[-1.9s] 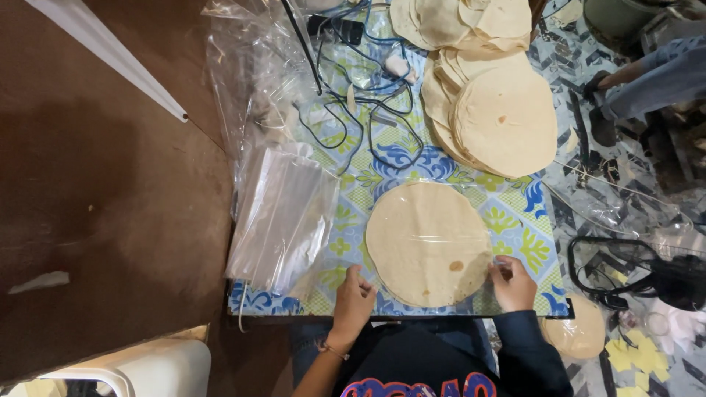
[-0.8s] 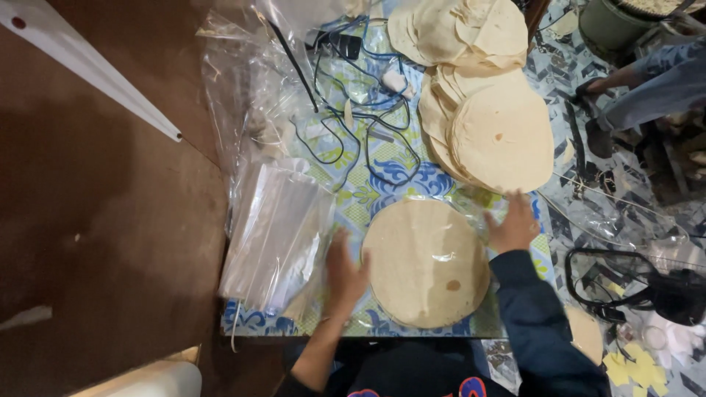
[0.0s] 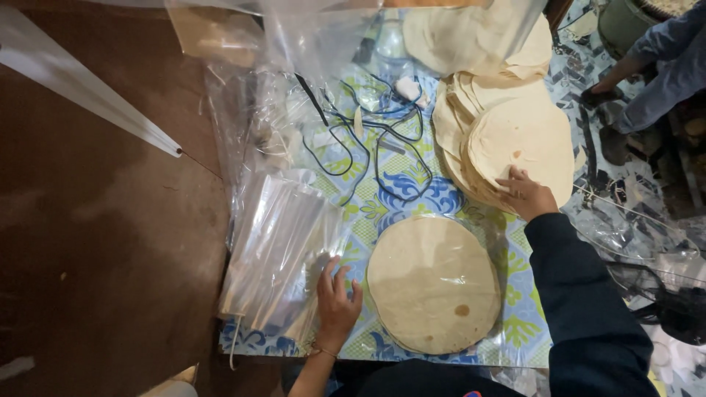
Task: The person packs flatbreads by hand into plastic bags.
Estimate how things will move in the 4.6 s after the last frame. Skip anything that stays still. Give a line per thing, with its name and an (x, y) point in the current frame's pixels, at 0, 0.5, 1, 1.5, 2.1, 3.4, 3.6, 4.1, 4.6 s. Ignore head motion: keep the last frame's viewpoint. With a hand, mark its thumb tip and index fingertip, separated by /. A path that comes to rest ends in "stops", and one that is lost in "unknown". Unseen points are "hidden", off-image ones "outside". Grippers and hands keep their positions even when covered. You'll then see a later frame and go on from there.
round flatbread with one small brown spot: (521, 153) (519, 152) (591, 159) (563, 207) (480, 350) (441, 305) (437, 301) (440, 285) (439, 302)
left hand: (353, 281)/(346, 266) (354, 280)/(349, 268) (353, 282)/(351, 274) (409, 316)/(408, 297) (419, 307)/(435, 299) (394, 334)/(396, 327) (393, 332)/(391, 319) (390, 341)/(386, 311) (344, 302)/(334, 281)
right hand: (497, 197)/(499, 178) (503, 198)/(501, 191) (622, 160)/(629, 157) unknown

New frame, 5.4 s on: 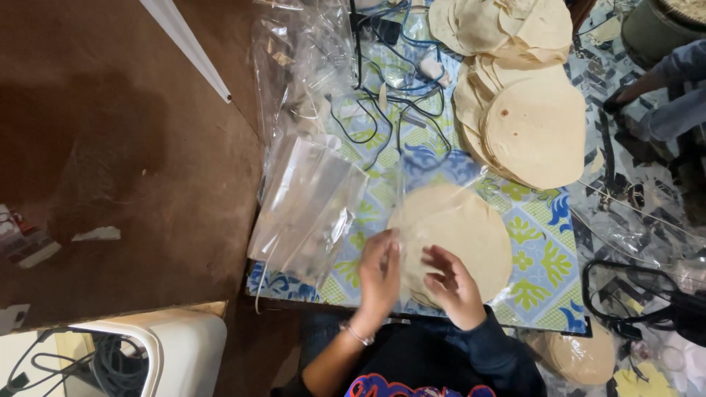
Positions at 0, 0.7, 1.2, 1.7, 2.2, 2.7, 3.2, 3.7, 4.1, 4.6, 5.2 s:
clear plastic sheet: (432, 226) (445, 271) (445, 254) (485, 276) (495, 277) (452, 249) (448, 250) (454, 240) (449, 250) stops
left hand: (391, 244)/(395, 233) (424, 289)/(421, 272) (243, 216)/(240, 209) (406, 260)/(380, 229) (442, 284)/(443, 274) (406, 251)/(385, 223) (395, 260)/(395, 250) (395, 248)/(395, 220) (391, 261)/(388, 234) (386, 287)/(382, 264) (366, 265)/(364, 254)
right hand: (431, 280)/(435, 250) (444, 283)/(455, 288) (528, 275)/(527, 287) (523, 283)/(513, 292) (554, 307)/(544, 312) (519, 266)/(513, 274) (506, 266)/(513, 269) (520, 256)/(521, 253) (504, 268)/(508, 266) (506, 300)/(518, 282) (510, 172)/(519, 164)

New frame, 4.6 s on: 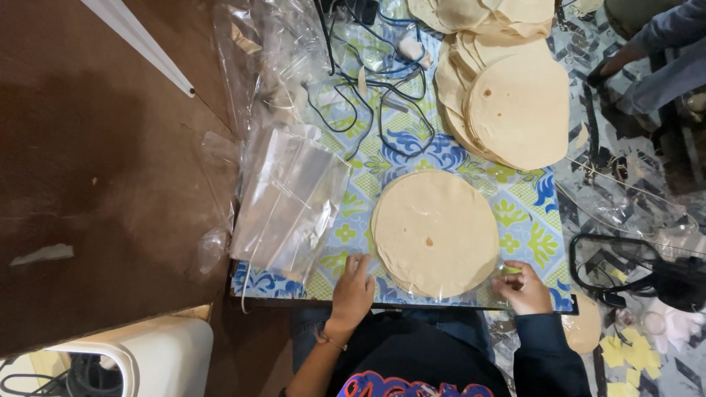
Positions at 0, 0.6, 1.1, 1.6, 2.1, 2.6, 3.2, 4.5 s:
round flatbread with two brown spots: (518, 112) (521, 112) (516, 107) (541, 108) (548, 172) (559, 297) (471, 224) (431, 239)
left hand: (374, 279)/(368, 256) (352, 258)/(349, 247) (351, 255)/(347, 244) (351, 253)/(348, 242) (353, 251)/(351, 242) (461, 330)/(436, 247) (397, 233)/(425, 220) (334, 233)/(311, 214)
right hand: (494, 283)/(506, 265) (493, 155)/(502, 147) (489, 132)/(495, 128) (554, 117)/(562, 113) unknown

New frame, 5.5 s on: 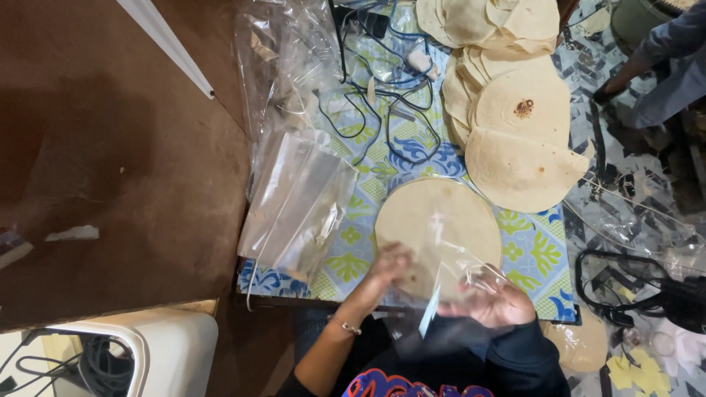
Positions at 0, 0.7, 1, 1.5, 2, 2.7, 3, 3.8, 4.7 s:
round flatbread with several brown spots: (524, 172) (524, 172) (524, 172) (524, 172) (524, 172) (524, 172) (525, 181) (649, 134) (445, 317)
clear plastic sheet: (441, 281) (471, 243) (451, 226) (441, 243) (442, 241) (437, 244) stops
left hand: (398, 257)/(389, 239) (399, 246)/(395, 240) (392, 249)/(388, 254) (386, 258)/(379, 257) (386, 260)/(380, 232) (374, 255)/(359, 236) (367, 267)/(359, 248) (389, 260)/(389, 247) (448, 294)/(460, 279)
right hand: (506, 281)/(492, 283) (552, 261)/(574, 249) (538, 242)/(511, 231) (505, 254)/(511, 245) (504, 241)/(505, 233) (548, 207)/(573, 207) (570, 179)/(581, 179) (681, 155)/(660, 141) (461, 271)/(459, 260)

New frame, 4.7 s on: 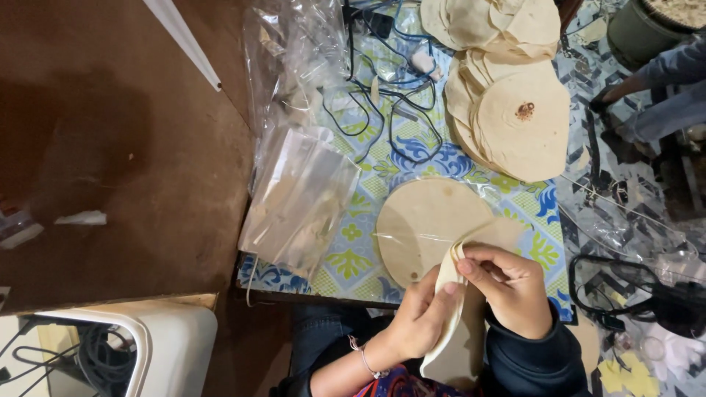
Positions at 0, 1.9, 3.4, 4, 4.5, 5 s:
round flatbread with several brown spots: (458, 303) (408, 297) (439, 236) stops
left hand: (453, 287)/(464, 273) (384, 273)/(410, 268) (394, 252)/(383, 234) (393, 262)/(383, 243) (371, 237)/(359, 222) (301, 208)/(299, 201)
right hand: (466, 265)/(464, 255) (498, 239)/(442, 250) (482, 261)/(495, 253) (498, 254)/(506, 253) (489, 264)/(498, 250) (493, 265)/(505, 252)

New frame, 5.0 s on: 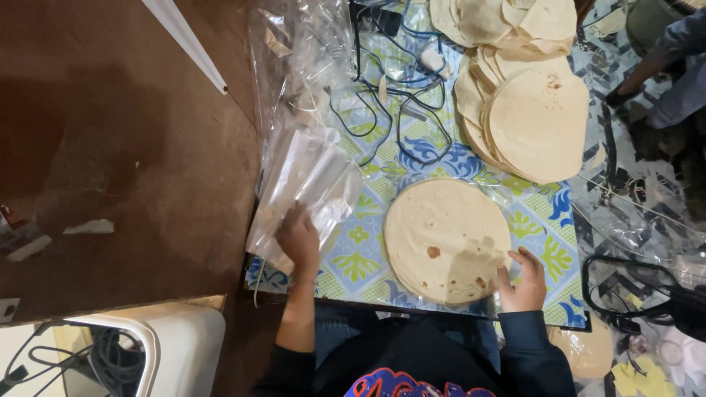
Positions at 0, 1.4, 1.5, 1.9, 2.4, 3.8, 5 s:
clear plastic sheet: (309, 204) (422, 259) (431, 264) (432, 263) (425, 237) (463, 234) (449, 245)
left hand: (306, 210)/(303, 202) (417, 268)/(402, 237) (437, 283)/(428, 256) (422, 261)/(413, 248) (346, 233)/(347, 227) (406, 246)/(404, 246) (382, 278)/(373, 263)
right hand: (502, 267)/(514, 253) (443, 263)/(446, 265) (440, 264)/(450, 271) (441, 280)/(443, 282) (496, 266)/(507, 282) (537, 262)/(533, 261) (511, 288)/(518, 283)

